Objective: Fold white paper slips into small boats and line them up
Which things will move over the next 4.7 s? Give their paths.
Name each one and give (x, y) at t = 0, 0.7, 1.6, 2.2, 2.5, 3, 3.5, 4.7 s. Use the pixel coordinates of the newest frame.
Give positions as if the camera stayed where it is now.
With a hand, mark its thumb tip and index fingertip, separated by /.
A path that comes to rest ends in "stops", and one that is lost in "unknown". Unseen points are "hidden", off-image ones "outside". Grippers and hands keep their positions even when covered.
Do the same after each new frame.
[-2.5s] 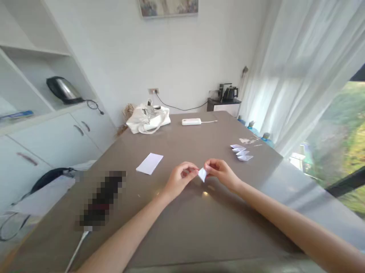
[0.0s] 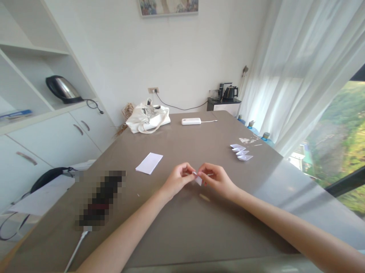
small folded white paper boat: (198, 179) (201, 179) (198, 173) (199, 177) (197, 176) (198, 174) (198, 171) (196, 183)
left hand: (199, 175)/(193, 174) (199, 174)/(195, 173) (199, 172)/(195, 175) (200, 173)/(200, 176) (199, 172)/(197, 175) (201, 174)/(200, 178) (199, 172)/(197, 174) (194, 179)/(194, 183)
right hand: (198, 174)/(199, 178) (199, 178)/(201, 178) (199, 174)/(200, 177) (198, 176)/(201, 177) (197, 177)/(199, 183) (197, 181)/(199, 188) (198, 176)/(200, 182) (199, 178)/(199, 182)

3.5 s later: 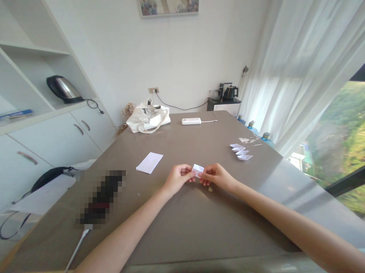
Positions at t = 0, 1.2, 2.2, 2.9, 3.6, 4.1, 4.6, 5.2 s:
small folded white paper boat: (198, 171) (196, 182) (196, 182) (199, 178) (197, 179) stops
left hand: (199, 172)/(197, 173) (194, 178)/(194, 183) (195, 180)/(193, 181) (196, 173)/(195, 179) (194, 182)/(194, 185) (198, 181)/(196, 185) (196, 179)/(196, 181) (194, 182)/(194, 186)
right hand: (198, 176)/(200, 182) (199, 178)/(199, 182) (200, 178)/(198, 177) (202, 174)/(201, 176) (203, 182)/(203, 187) (201, 180)/(199, 181) (201, 179)/(201, 182) (205, 182)/(203, 186)

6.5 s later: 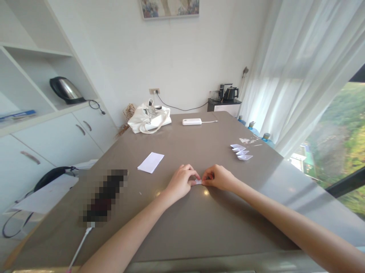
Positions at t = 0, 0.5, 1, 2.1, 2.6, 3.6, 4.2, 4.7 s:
small folded white paper boat: (198, 182) (199, 181) (200, 183) (200, 173) (199, 173) stops
left hand: (197, 181)/(199, 180) (193, 182)/(201, 186) (201, 185)/(202, 185) (200, 172)/(199, 176) (200, 173)/(199, 171) (200, 174)/(203, 168) (202, 176)/(200, 171) (202, 176)/(200, 173)
right hand: (204, 182)/(204, 182) (210, 183)/(207, 186) (205, 185)/(203, 183) (199, 175)/(203, 179) (201, 172)/(198, 174) (200, 174)/(195, 175) (199, 175)/(196, 174) (200, 176)/(197, 178)

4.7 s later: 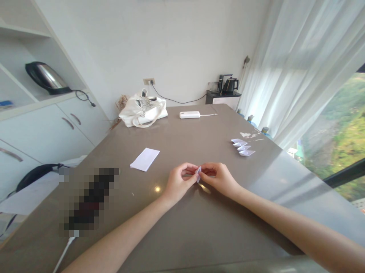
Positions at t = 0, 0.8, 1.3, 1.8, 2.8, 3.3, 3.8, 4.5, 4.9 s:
left hand: (202, 174)/(199, 171) (204, 176)/(202, 171) (199, 171)/(201, 169) (199, 172)/(198, 169) (199, 171)/(198, 177) (200, 174)/(195, 180) (198, 171)/(195, 175) (198, 171)/(193, 183) (198, 171)/(192, 182)
right hand: (199, 175)/(196, 176) (199, 178)/(202, 178) (198, 176)/(197, 179) (198, 179)/(199, 177) (199, 174)/(205, 182) (198, 180)/(203, 184) (196, 182)/(200, 189) (198, 177)/(200, 184) (198, 185)/(203, 190)

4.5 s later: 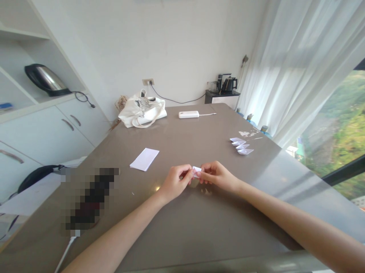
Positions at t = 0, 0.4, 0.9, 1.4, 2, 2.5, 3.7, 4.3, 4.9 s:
left hand: (197, 170)/(191, 181) (196, 169)/(191, 180) (195, 168)/(192, 180) (198, 172)/(197, 177) (197, 171)/(196, 175) (192, 166)/(191, 167) (198, 171)/(196, 163) (196, 169)/(197, 167) (198, 170)/(197, 174)
right hand: (196, 175)/(199, 183) (197, 183)/(202, 188) (197, 182)/(198, 188) (197, 173)/(197, 173) (198, 171)/(199, 174) (202, 167)/(202, 168) (202, 165)/(204, 167) (198, 171)/(199, 175) (198, 170)/(200, 176)

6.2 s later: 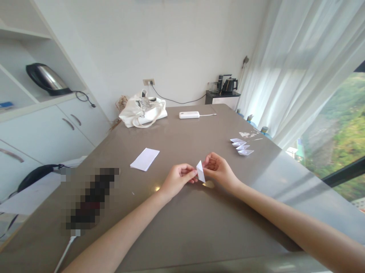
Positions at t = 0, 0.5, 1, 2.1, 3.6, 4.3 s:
left hand: (199, 171)/(199, 174) (197, 168)/(195, 167) (197, 173)/(198, 166) (197, 169)/(199, 170) (199, 177)/(196, 178) (198, 171)/(194, 173)
right hand: (200, 169)/(206, 165) (198, 170)/(198, 171) (198, 172)/(197, 176) (200, 174)/(196, 170) (200, 177)/(197, 177) (201, 173)/(199, 173)

